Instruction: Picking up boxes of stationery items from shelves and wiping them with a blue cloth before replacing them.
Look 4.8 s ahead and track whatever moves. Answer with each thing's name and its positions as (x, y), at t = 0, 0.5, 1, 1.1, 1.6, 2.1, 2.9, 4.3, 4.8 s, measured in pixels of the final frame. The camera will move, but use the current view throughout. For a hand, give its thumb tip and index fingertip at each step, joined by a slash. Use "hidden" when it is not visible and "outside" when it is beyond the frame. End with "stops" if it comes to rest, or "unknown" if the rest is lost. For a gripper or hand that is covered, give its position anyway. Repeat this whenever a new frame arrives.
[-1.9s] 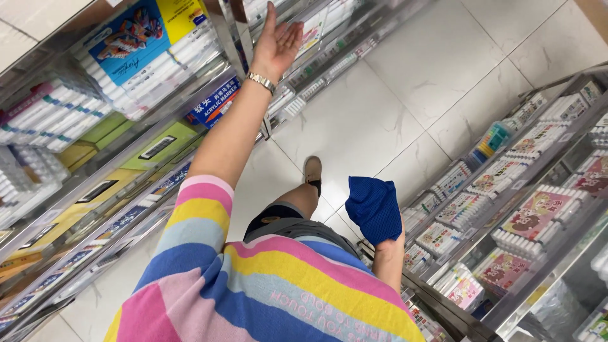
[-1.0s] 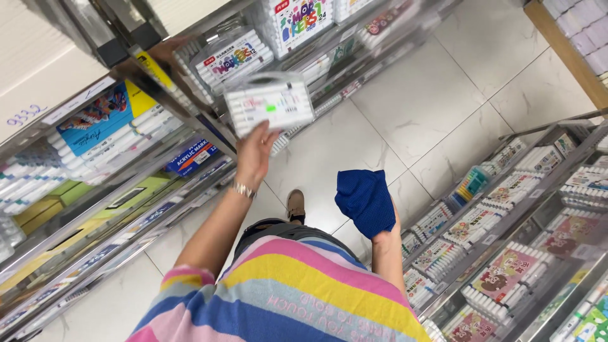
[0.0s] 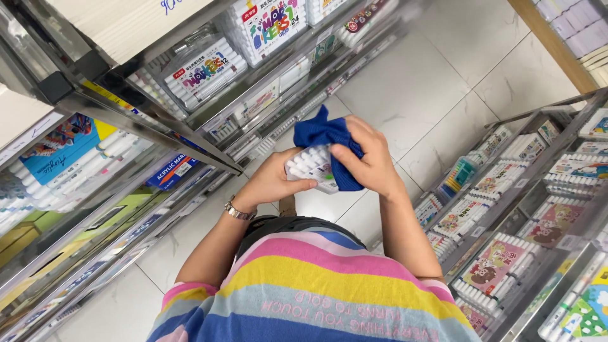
blue cloth: (333, 143) (356, 130) (354, 136) (359, 143) (352, 171) (358, 185) (362, 180) (362, 176) (410, 140)
small clear marker case with green sticker: (313, 167) (343, 169) (338, 167) (333, 166) (233, 90) (203, 71) (197, 66) (192, 68) (192, 68)
24-color MARKERS case with handle: (271, 23) (271, 23) (271, 23) (271, 23) (271, 23) (271, 23) (271, 23) (279, 10) (348, 79)
left hand: (315, 184)/(316, 159) (307, 167)/(319, 154) (304, 163)/(317, 157) (299, 161)/(311, 153) (212, 112)/(223, 106) (190, 85)/(198, 81) (197, 88)/(206, 87) (272, 32)/(257, 17) (315, 87)/(309, 75)
right hand: (338, 141)/(339, 122) (383, 166)/(358, 152) (373, 149)/(349, 144) (372, 145)/(349, 141) (369, 155)/(351, 149) (375, 170)/(360, 166) (378, 166)/(364, 163) (379, 165)/(367, 162) (420, 139)/(416, 125)

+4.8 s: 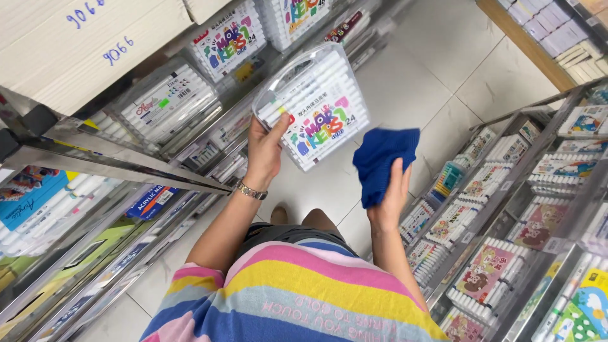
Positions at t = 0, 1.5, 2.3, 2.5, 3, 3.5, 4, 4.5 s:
blue cloth: (383, 161) (377, 103) (353, 138) (407, 148) (386, 138) (400, 146) (417, 127) (413, 129)
24-color MARKERS case with handle: (313, 109) (382, 162) (372, 181) (372, 185) (395, 173) (357, 184) (365, 171) (363, 147)
left hand: (284, 116)/(279, 104) (345, 136)/(357, 137) (350, 149)/(360, 150) (347, 161)/(357, 160) (360, 181)/(359, 168) (370, 188)/(369, 170) (372, 178)/(368, 161) (368, 159)/(363, 144)
right hand: (392, 161)/(388, 145) (442, 129)/(404, 124) (388, 188)/(372, 185) (423, 157)/(408, 150) (364, 168)/(372, 141) (396, 144)/(398, 137) (414, 137)/(425, 118) (385, 155)/(399, 135)

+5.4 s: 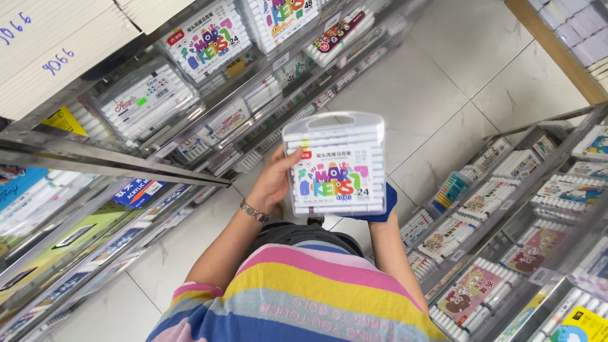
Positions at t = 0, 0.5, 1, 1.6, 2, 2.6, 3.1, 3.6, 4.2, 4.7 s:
blue cloth: (388, 202) (383, 201) (378, 193) (377, 184) (389, 179) (403, 174) (408, 181) (433, 165) (434, 107) (525, 25)
24-color MARKERS case with handle: (335, 166) (216, 64) (217, 52) (215, 48) (214, 59) stops
left hand: (298, 150)/(306, 142) (200, 73)/(186, 59) (198, 52)/(182, 41) (205, 46)/(164, 37) outside outside (337, 1)/outside unknown
right hand: (372, 160)/(354, 153) (400, 183)/(385, 178) (395, 176)/(382, 172) (393, 167)/(381, 164) (405, 163)/(393, 161) (418, 157)/(404, 157) (423, 164)/(410, 162) (451, 154)/(441, 149) (452, 93)/(440, 92) (555, 14)/(536, 6)

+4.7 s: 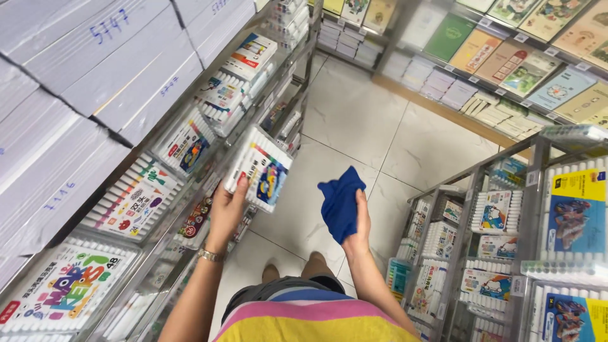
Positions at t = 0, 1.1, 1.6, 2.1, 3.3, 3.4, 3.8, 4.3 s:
blue cloth: (341, 203) (359, 192) (328, 182) (323, 185) (355, 217) (354, 219) (352, 219) (358, 213)
flat 12-marker box with red logo and blue-yellow picture: (259, 169) (328, 199) (353, 221) (353, 216) (192, 149) (193, 149) (188, 152) (191, 154)
left hand: (243, 181)/(244, 174) (314, 207)/(318, 197) (328, 210)/(332, 212) (324, 208)/(328, 206) (189, 156)/(180, 162) (191, 157)/(178, 164) (183, 161)/(163, 172) (192, 162)/(162, 173)
right hand: (358, 193)/(344, 180) (356, 187)/(357, 181) (385, 188)/(364, 182) (379, 184)/(356, 180) (337, 230)/(339, 203) (339, 231)/(341, 206) (337, 229)/(339, 206) (344, 224)/(344, 205)

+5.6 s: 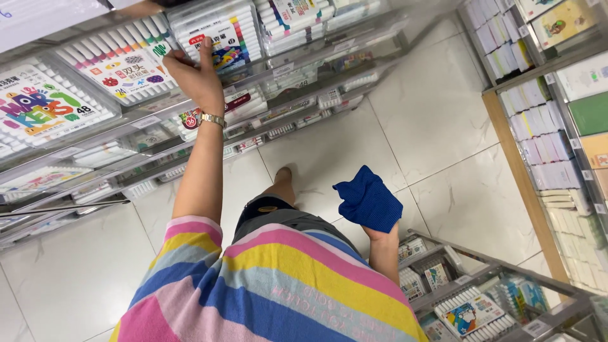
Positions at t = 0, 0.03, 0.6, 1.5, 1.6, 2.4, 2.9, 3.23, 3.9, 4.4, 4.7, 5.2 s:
blue cloth: (368, 200) (367, 198) (362, 160) (345, 155) (344, 152) (339, 151) (339, 153) (345, 151) (379, 146) (454, 84) (398, 102) (390, 104)
clear marker box with rainbow cartoon label: (295, 10) (295, 10) (295, 10) (295, 10) (295, 10) (295, 10) (295, 10) (295, 10) (318, 32) (387, 89) (412, 80) (444, 91)
left hand: (206, 38)/(185, 54) (206, 39)/(185, 54) (202, 44)/(184, 53) (211, 50)/(187, 57) (206, 50)/(182, 57) (215, 56)/(179, 54) (278, 77)/(277, 82) (285, 19)/(311, 46) (314, 74)/(319, 70) (354, 143)/(351, 127) (376, 143)/(373, 119) (385, 163)/(380, 147)
right hand: (346, 199)/(357, 189) (345, 196)/(356, 187) (340, 164)/(349, 146) (346, 175)/(352, 158) (336, 167)/(337, 149) (321, 155)/(326, 138) (322, 158)/(328, 141) (324, 158)/(332, 137) (357, 154)/(364, 131) (440, 107)/(441, 82) (376, 136)/(378, 107) (380, 142)/(384, 129)

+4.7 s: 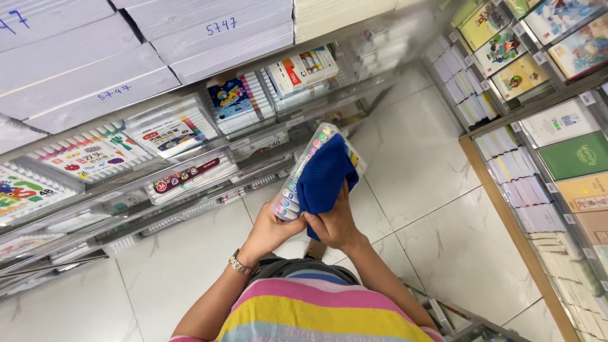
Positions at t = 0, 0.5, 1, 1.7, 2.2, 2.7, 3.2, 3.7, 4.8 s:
blue cloth: (325, 178) (312, 183) (332, 183) (413, 213) (349, 162) (409, 221) (422, 218) (416, 219) (418, 229)
clear marker box with rainbow cartoon label: (313, 171) (351, 174) (352, 186) (378, 201) (391, 208) (381, 197) (274, 119) (237, 89) (231, 87)
left hand: (305, 216)/(304, 193) (320, 233)/(317, 216) (329, 238)/(322, 224) (347, 225)/(345, 206) (357, 222)/(363, 215) (351, 211)/(357, 204) (268, 149)/(274, 142) (234, 108)/(240, 106) (357, 20)/(365, 45)
right hand: (307, 209)/(306, 183) (302, 219)/(309, 205) (314, 213)/(318, 204) (394, 187)/(375, 176) (401, 190)/(383, 179) (405, 192)/(387, 181) (400, 213)/(400, 203) (395, 213)/(395, 199) (429, 213)/(416, 207)

